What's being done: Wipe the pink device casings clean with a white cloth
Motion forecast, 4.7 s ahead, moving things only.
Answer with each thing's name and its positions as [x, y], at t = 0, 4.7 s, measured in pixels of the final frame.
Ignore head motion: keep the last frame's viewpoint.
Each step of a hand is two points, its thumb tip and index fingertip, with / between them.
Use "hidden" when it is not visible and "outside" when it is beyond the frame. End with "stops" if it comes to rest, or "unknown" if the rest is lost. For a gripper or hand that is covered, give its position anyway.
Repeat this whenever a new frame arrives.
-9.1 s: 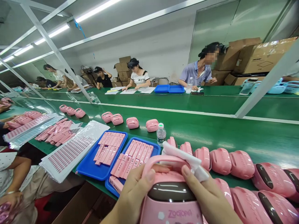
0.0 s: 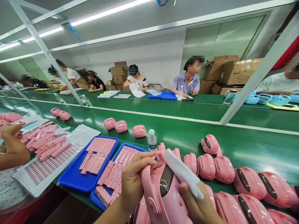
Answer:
pink casing with handle: [164, 192] [154, 178]
left hand: [156, 165]/[157, 164] [148, 159]/[156, 166]

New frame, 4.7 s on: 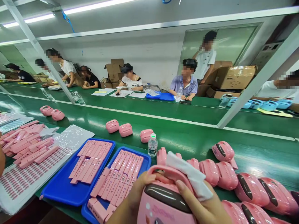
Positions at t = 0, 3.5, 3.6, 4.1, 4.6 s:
white cloth: hidden [215, 211] [218, 189] [198, 206] hidden
pink casing with handle: [166, 200] [191, 150] stops
pink stick-shaped casing: hidden [158, 188] [158, 186] [155, 183] [164, 181]
left hand: [157, 174]/[166, 183] [157, 173]/[159, 176] [155, 171]/[160, 174] [150, 166]/[159, 171] [160, 165]/[173, 165]

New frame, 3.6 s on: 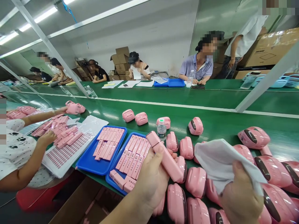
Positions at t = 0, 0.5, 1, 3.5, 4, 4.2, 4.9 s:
white cloth: [224, 162] [204, 176] hidden hidden [214, 156] [206, 139] [209, 124]
pink stick-shaped casing: [164, 156] [162, 155] [169, 154] [171, 143] [180, 168] [189, 162] [198, 141]
left hand: [162, 145]/[166, 147] [158, 143]/[165, 145] [167, 141]/[179, 141] [175, 150]/[174, 140] [182, 146]/[193, 173] [184, 149]/[206, 157] [198, 167]/[186, 155]
right hand: [229, 166]/[217, 157] [206, 178]/[192, 166] unknown

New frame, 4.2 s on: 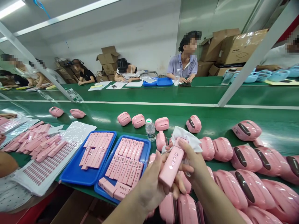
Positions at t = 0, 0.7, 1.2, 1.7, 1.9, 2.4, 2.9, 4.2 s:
white cloth: [186, 139] [192, 122] [181, 119] [195, 125] [186, 136] [178, 155] [158, 170] [183, 155]
pink casing with handle: [162, 124] [162, 124] [165, 122] [179, 122] [180, 147] [151, 168] [138, 176] [150, 178]
pink stick-shaped casing: [172, 163] [185, 138] [186, 131] [188, 126] stops
left hand: [163, 152]/[185, 157] [181, 167]/[172, 154] [167, 126]/[166, 119] [168, 122]/[175, 121] [170, 131]/[178, 133] [141, 167]/[145, 154] [128, 156]/[138, 151] [117, 149]/[136, 151]
right hand: [177, 139]/[171, 143] [185, 122]/[184, 124] [180, 119]/[182, 117] [195, 118]/[190, 121] [188, 133]/[178, 134] [169, 155]/[166, 144] [150, 178]/[143, 156] [171, 163]/[168, 151]

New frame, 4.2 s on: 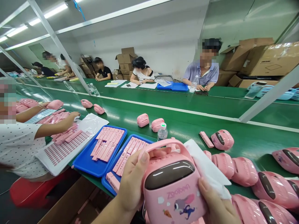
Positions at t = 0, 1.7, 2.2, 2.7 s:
white cloth: [208, 169] [201, 145] [197, 147] [193, 149]
pink casing with handle: [173, 185] [172, 163] [177, 172] [182, 181]
right hand: [195, 175]/[187, 160] [192, 151]/[189, 132] unknown

